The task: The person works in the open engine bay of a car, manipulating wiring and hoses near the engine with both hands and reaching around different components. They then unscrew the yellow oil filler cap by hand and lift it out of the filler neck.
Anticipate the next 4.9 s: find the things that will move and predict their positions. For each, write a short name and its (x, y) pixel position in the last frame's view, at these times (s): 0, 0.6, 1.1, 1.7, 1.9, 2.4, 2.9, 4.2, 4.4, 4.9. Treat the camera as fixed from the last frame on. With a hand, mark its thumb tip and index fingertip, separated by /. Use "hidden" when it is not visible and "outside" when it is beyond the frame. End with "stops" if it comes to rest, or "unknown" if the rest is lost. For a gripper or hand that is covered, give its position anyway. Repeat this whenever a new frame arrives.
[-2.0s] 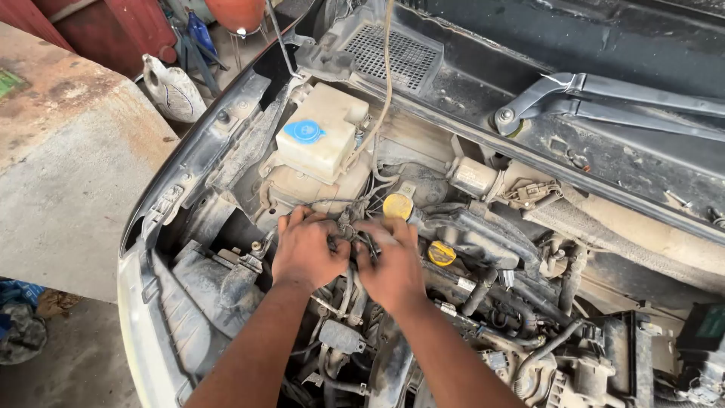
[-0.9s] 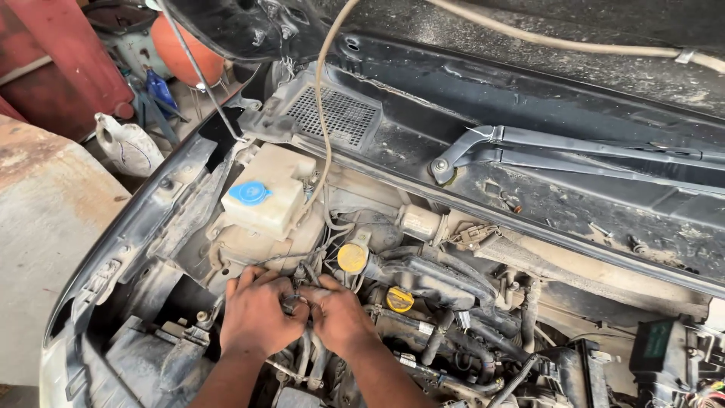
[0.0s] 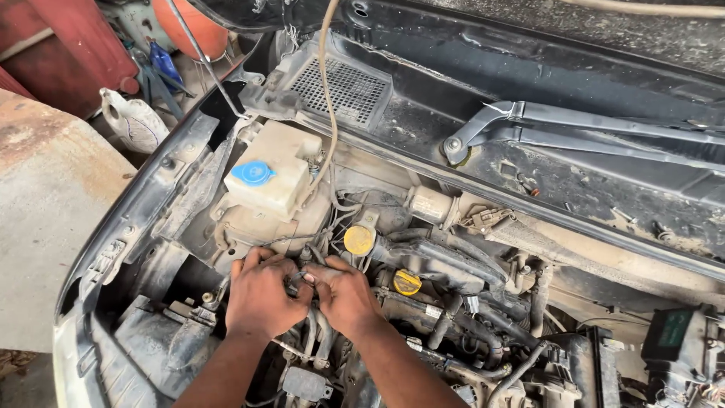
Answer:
left hand: (305, 291)/(298, 288) (289, 276)/(289, 263) (289, 275)/(288, 272) (295, 267)/(292, 270) (294, 266)/(290, 270) (296, 265)/(291, 266) (302, 266)/(292, 266) (300, 272)/(298, 262) (298, 276)/(298, 265) (299, 275)/(296, 270)
right hand: (319, 281)/(307, 266) (318, 275)/(307, 263) (319, 272)/(308, 262) (307, 273)/(308, 274) (312, 274)/(308, 276) (304, 273)/(305, 276) (309, 265)/(308, 254) (314, 273)/(305, 258) (308, 282)/(304, 265) (307, 275)/(306, 266)

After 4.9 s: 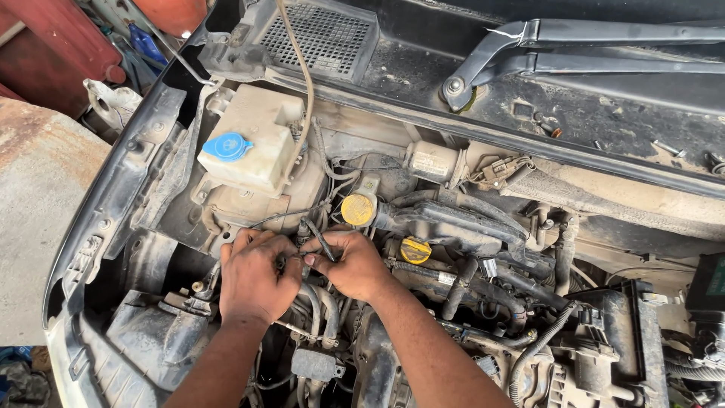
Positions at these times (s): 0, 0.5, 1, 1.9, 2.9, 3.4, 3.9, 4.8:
left hand: (296, 263)/(293, 257) (281, 260)/(277, 246) (283, 261)/(280, 249) (300, 261)/(294, 258) (297, 262)/(294, 257) (298, 263)/(293, 262) (296, 265)/(291, 261) (287, 258)/(286, 252)

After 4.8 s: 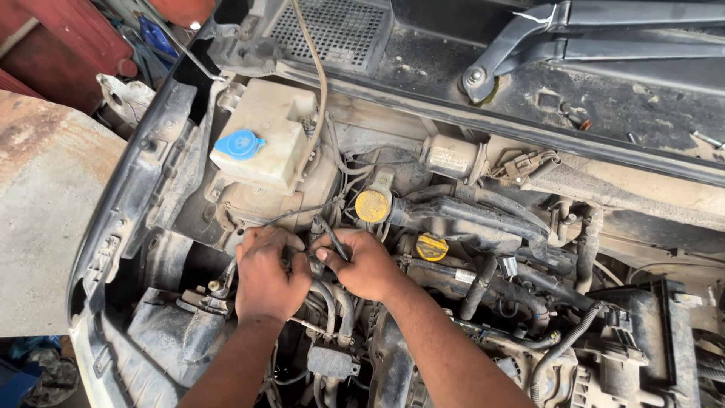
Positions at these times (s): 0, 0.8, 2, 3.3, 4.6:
small black wiring connector: (291, 258) (290, 261) (297, 261) (311, 256) (297, 260)
thin black cable: (338, 245) (333, 247) (333, 243) (352, 273) (330, 243)
left hand: (298, 257)/(297, 250) (298, 260)/(298, 260) (302, 256)/(299, 253) (314, 244)/(302, 270) (301, 253)/(290, 261)

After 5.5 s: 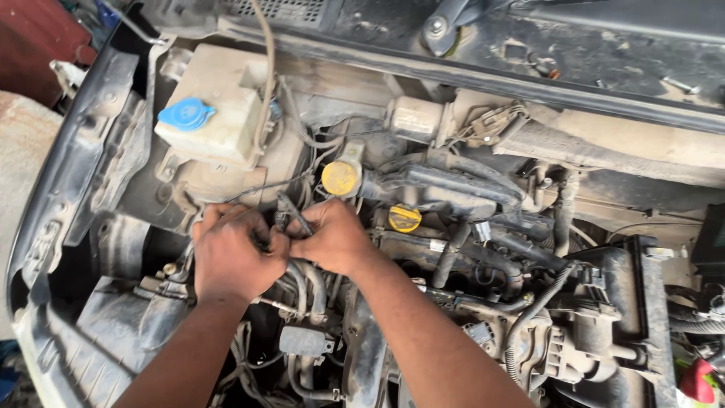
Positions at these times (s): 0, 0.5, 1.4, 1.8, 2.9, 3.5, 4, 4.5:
small black wiring connector: (272, 232) (276, 231) (273, 231) (269, 234) (273, 228) (282, 222) stops

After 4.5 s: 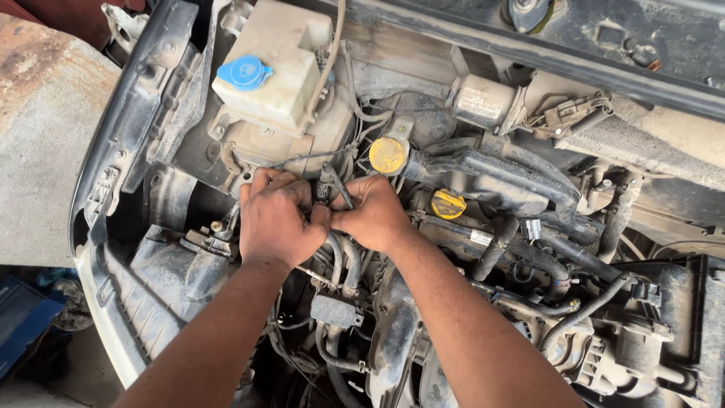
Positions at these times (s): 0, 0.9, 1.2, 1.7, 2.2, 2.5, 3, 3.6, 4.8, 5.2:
left hand: (320, 212)/(308, 214) (327, 207)/(311, 201) (255, 242)/(232, 194) unknown
right hand: (329, 221)/(331, 213) (509, 210)/(504, 171) unknown

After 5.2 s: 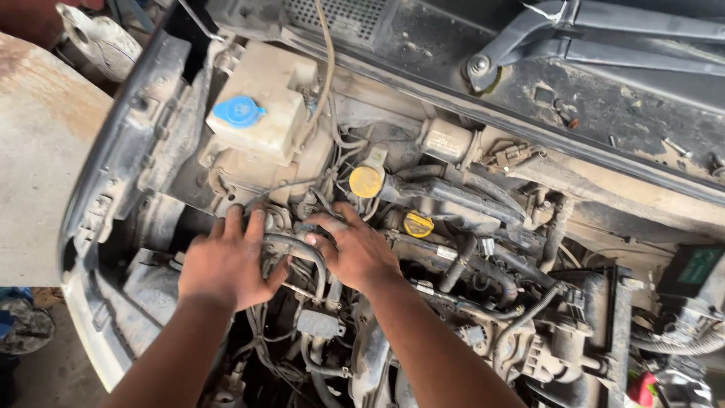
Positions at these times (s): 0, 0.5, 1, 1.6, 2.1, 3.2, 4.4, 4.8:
right hand: (314, 239)/(310, 218) (314, 234)/(309, 218) (313, 237)/(308, 219) (316, 238)/(310, 218) (316, 237)/(310, 214) (310, 206)/(315, 186) (309, 207)/(318, 187) (311, 205)/(325, 192)

